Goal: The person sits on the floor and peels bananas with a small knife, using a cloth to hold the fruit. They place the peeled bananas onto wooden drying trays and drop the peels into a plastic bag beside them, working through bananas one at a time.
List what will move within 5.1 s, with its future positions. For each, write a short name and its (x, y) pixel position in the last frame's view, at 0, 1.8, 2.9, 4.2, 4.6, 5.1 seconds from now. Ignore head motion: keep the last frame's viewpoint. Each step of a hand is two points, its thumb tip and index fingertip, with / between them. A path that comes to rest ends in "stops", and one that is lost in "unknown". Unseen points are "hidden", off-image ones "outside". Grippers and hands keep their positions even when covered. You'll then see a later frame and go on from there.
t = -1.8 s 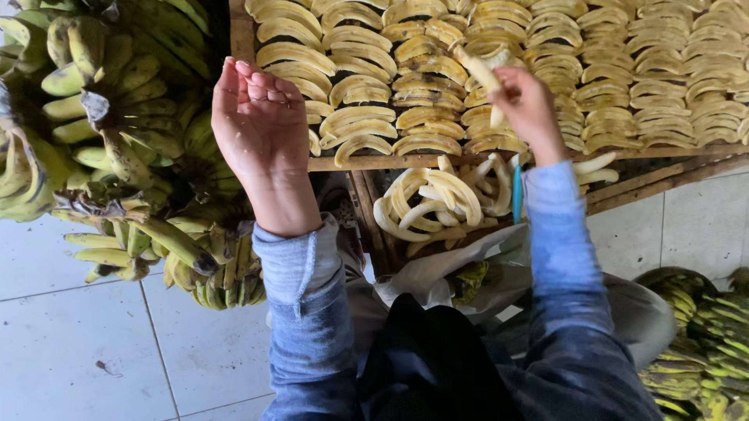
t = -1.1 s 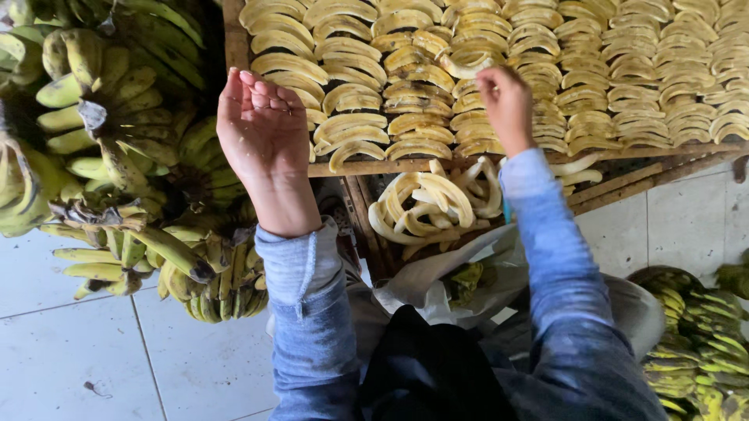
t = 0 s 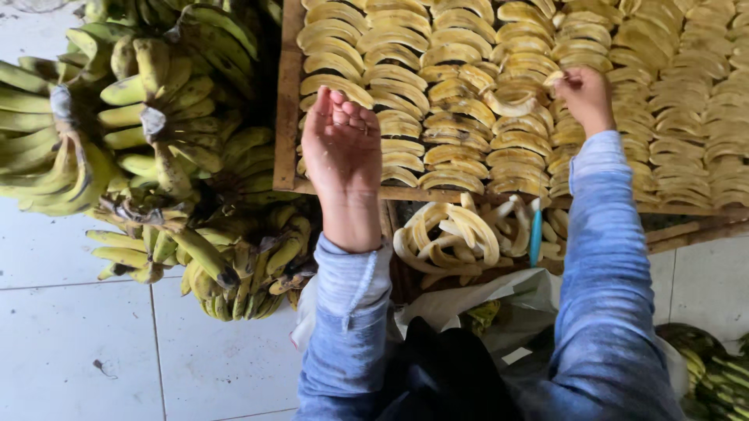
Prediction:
white plastic bag of peels: (480, 311) (480, 311) (480, 311) (495, 323) (487, 307) (499, 337)
small banana slice: (555, 78) outside hidden hidden hidden hidden
left hand: (318, 91)/(326, 98) (205, 87)/(208, 90) (266, 103)/(272, 105) (535, 269)/(527, 263) (485, 398)/(507, 389) outside
right hand: (546, 75)/(553, 66) outside (502, 108)/(511, 90) (598, 318)/(607, 317) (530, 377)/(523, 365) outside

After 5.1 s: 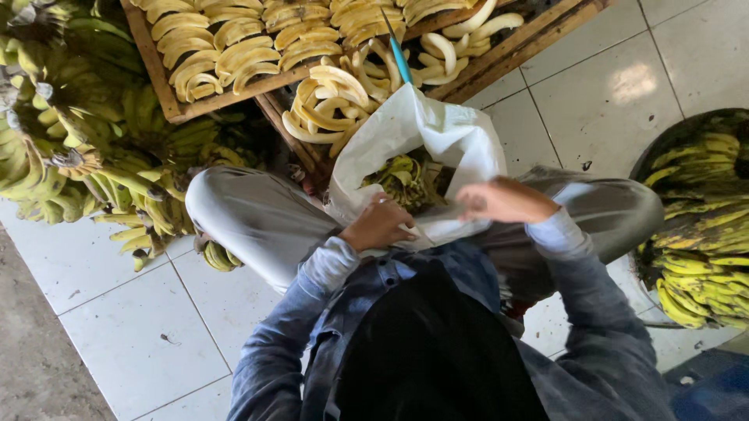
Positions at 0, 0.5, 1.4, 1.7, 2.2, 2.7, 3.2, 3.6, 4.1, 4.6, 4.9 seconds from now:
small knife with teal handle: (397, 51) (397, 51) (397, 51) (397, 51) (397, 51) (397, 51) (397, 51) (397, 51) (395, 47) (406, 150) (413, 127)
white plastic bag of peels: (415, 170) (418, 191) (412, 185) stops
left hand: (410, 241)/(407, 229) (417, 243)/(415, 234) (293, 122)/(292, 126) (293, 124)/(272, 127) (328, 146)/(290, 161) (343, 168)/(312, 151) (347, 164)/(325, 155) (195, 92)/(196, 95) (202, 73)/(196, 79) (76, 126)/(57, 123) (96, 165)/(84, 181)
right hand: (462, 222)/(458, 204) (470, 173)/(458, 168) (469, 94)/(478, 90) (468, 95)/(474, 97) (428, 159)/(425, 139) (429, 144)/(424, 144) (505, 72)/(504, 76) outside (395, 59)/(399, 36) (414, 175)/(399, 139) (421, 134)/(416, 118)

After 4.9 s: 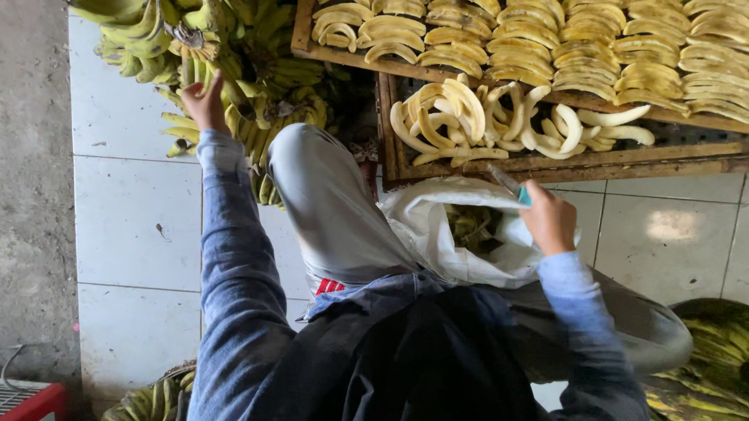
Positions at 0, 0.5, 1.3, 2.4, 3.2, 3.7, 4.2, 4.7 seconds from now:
small knife with teal handle: (513, 187) (540, 185) (560, 270) (569, 265) (581, 273) (542, 252) (538, 239) (590, 267)
yellow-green banana: hidden hidden (480, 213) (497, 229) (540, 254) (523, 221) (521, 212) (507, 215)
left hand: (217, 62)/(197, 70) (195, 69)/(177, 52) (480, 202)/(483, 205) (501, 222)/(512, 208) (545, 269)/(543, 238) (507, 221)/(520, 215) (521, 217)/(515, 204) (500, 201)/(509, 187)
right hand: (520, 201)/(526, 185) (513, 200)/(544, 184) (552, 265)/(564, 253) (571, 274)/(582, 252) (571, 258)/(563, 258) (529, 245)/(543, 238) (533, 230)/(534, 233) (582, 250)/(571, 247)

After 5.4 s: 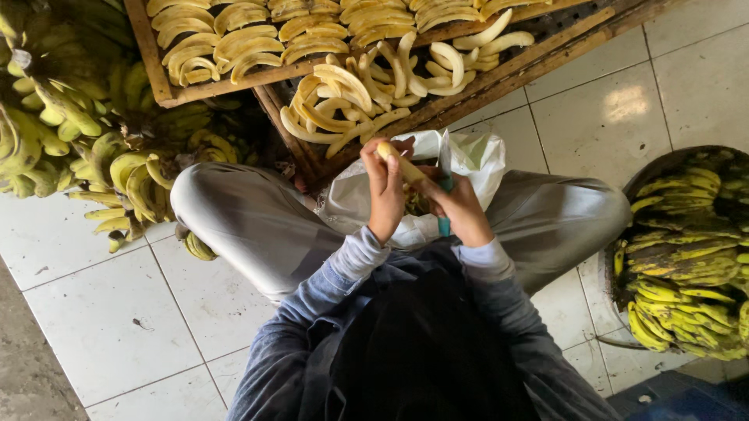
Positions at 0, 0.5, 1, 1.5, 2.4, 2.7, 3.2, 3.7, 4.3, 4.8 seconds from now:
small knife with teal handle: (445, 179) (455, 57) (441, 74) (417, 112) (394, 197) (402, 197) (395, 190) (485, 184) (475, 195) (486, 181)
yellow-green banana: (403, 165) (441, 55) (428, 68) stops
yellow-green banana: hidden hidden hidden (26, 106) (362, 143) (375, 149) (379, 143) (401, 179) (431, 188) (410, 199)
left hand: (396, 154)/(390, 136) (122, 192)/(102, 181) (114, 136)/(66, 144) (33, 97)/(3, 99) (329, 134)/(370, 129) (350, 140)/(386, 136) (360, 134)/(391, 135) (398, 163)/(408, 158) (436, 199)/(436, 174) (418, 202)/(420, 179)
right hand: (425, 184)/(416, 173) (433, 61)/(458, 72) (429, 81)/(435, 79) (401, 114)/(405, 108) (396, 203)/(408, 165) (410, 203)/(423, 167) (397, 198)/(409, 171) (492, 197)/(502, 170) (451, 183)/(450, 176) (476, 172)/(466, 177)

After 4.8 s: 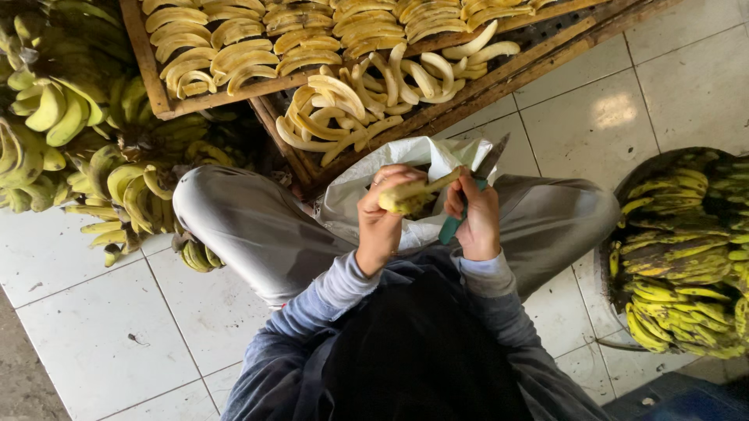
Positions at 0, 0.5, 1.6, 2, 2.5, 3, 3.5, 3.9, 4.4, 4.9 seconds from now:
small knife with teal handle: (477, 181) (446, 184) (434, 181) (459, 172) (402, 181) (446, 65) (436, 70) (481, 83) (499, 95) (502, 29)
yellow-green banana: (404, 198) (412, 174) (394, 172) (392, 166) (376, 158) (435, 65) (428, 66) (435, 73) stops
left hand: (411, 200)/(412, 177) (414, 175)/(413, 154) (392, 168)/(396, 159) (409, 169)/(399, 145) (384, 155)/(374, 138) (307, 124)/(293, 99) (193, 86)/(200, 97) (280, 93)/(269, 86) (300, 86)/(293, 77) (203, 26)/(174, 19)
right hand: (467, 173)/(458, 178) (428, 189)/(438, 165) (410, 177)/(416, 173) (441, 168)/(437, 167) (391, 189)/(398, 159) (431, 78)/(444, 82) (425, 71)/(436, 68) (470, 88)/(490, 95) (492, 105)/(507, 107) (493, 45)/(499, 49)

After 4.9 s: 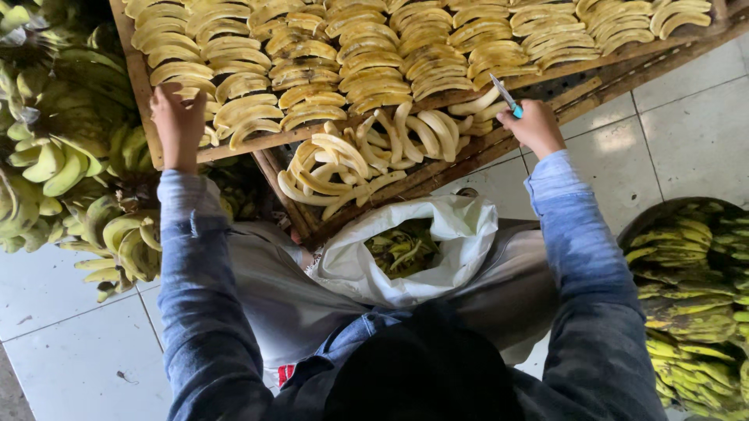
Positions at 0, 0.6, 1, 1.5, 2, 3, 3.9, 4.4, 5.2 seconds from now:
small knife with teal handle: (509, 101) (468, 92) (432, 112) (431, 122) (360, 266) (371, 307) (442, 284) (455, 255) (458, 279)
green banana: hidden hidden (28, 164) (17, 159) (275, 235) (369, 256) (406, 269) (342, 295) (413, 273)
left hand: (207, 92)/(178, 86) (31, 146)/(9, 131) (59, 148)/(13, 158) (34, 146)/(28, 163) (209, 214)/(227, 206) (354, 219)/(375, 213) (411, 269)/(413, 247) (325, 308)/(333, 266) (413, 286)/(407, 261)
right hand: (500, 116)/(506, 118) (458, 98)/(467, 96) (420, 116)/(431, 110) (427, 127)/(438, 122) (357, 272)/(366, 233) (381, 315)/(381, 293) (411, 275)/(416, 259) (436, 249)/(435, 246) (433, 270)/(426, 269)

